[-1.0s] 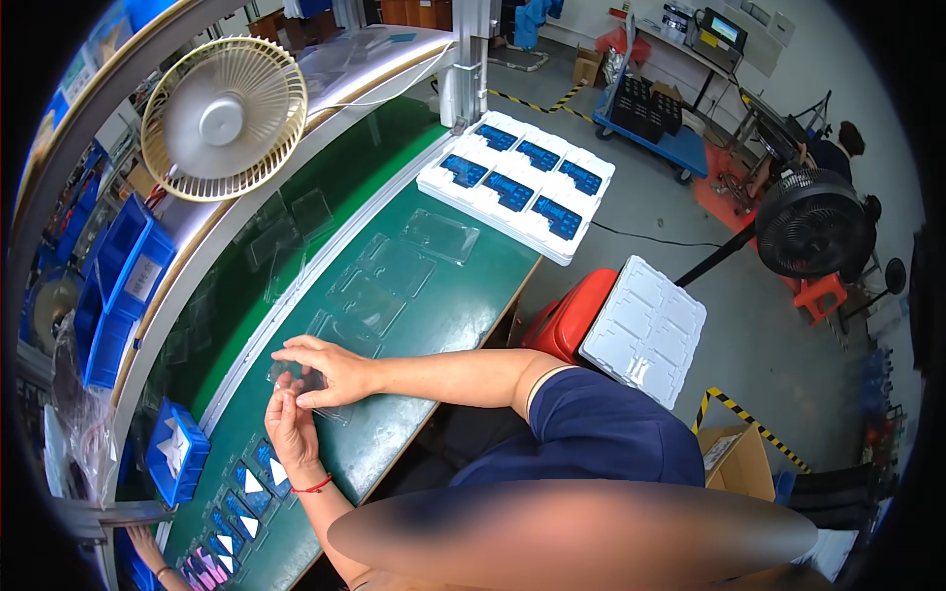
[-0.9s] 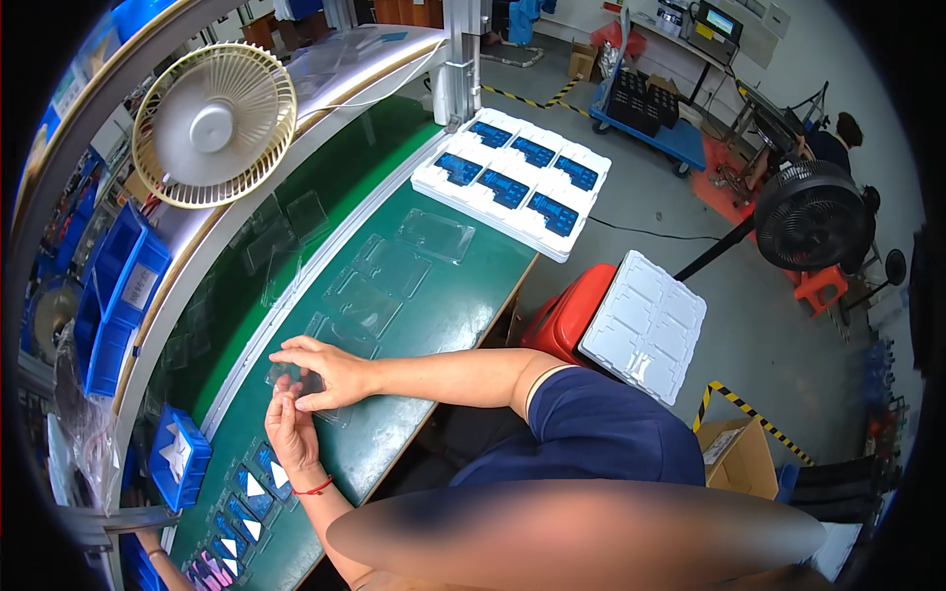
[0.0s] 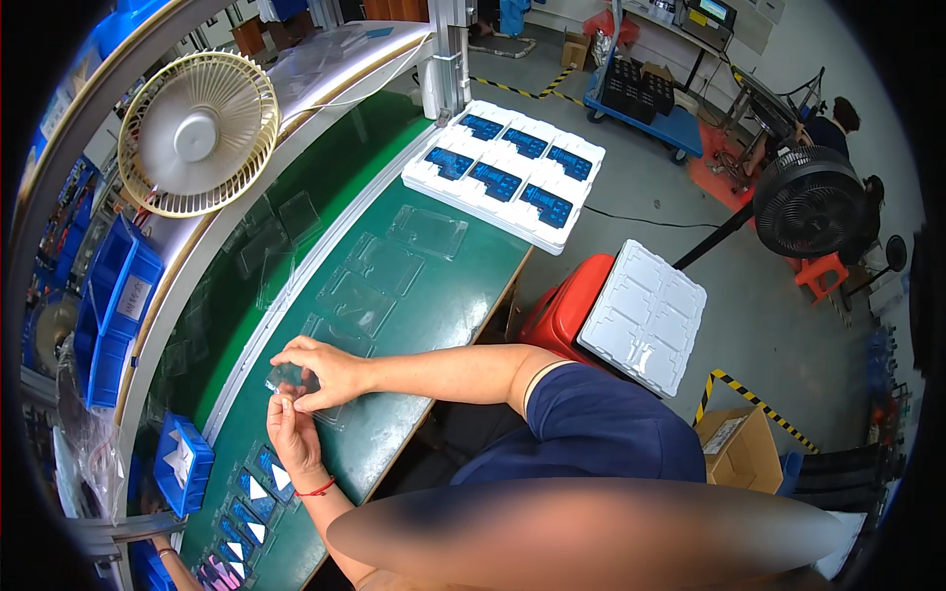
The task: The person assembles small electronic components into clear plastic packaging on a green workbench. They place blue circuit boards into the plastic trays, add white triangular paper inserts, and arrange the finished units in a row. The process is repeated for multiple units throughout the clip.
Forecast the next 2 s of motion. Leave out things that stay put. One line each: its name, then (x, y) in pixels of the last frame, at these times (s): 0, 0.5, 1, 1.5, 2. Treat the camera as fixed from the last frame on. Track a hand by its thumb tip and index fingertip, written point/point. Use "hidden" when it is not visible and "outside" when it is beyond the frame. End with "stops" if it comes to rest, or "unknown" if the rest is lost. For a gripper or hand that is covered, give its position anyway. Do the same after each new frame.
clear plastic tray: (293, 380) (288, 379) (274, 422) (286, 423) (285, 411)
left hand: (286, 401)/(289, 403) (274, 402)/(278, 399) (244, 460)/(251, 452) (309, 432)/(276, 424) (344, 415)/(311, 399)
right hand: (300, 406)/(275, 361) (297, 401)/(274, 358) (292, 418)/(269, 372) (375, 260)/(382, 225) (397, 268)/(392, 231)

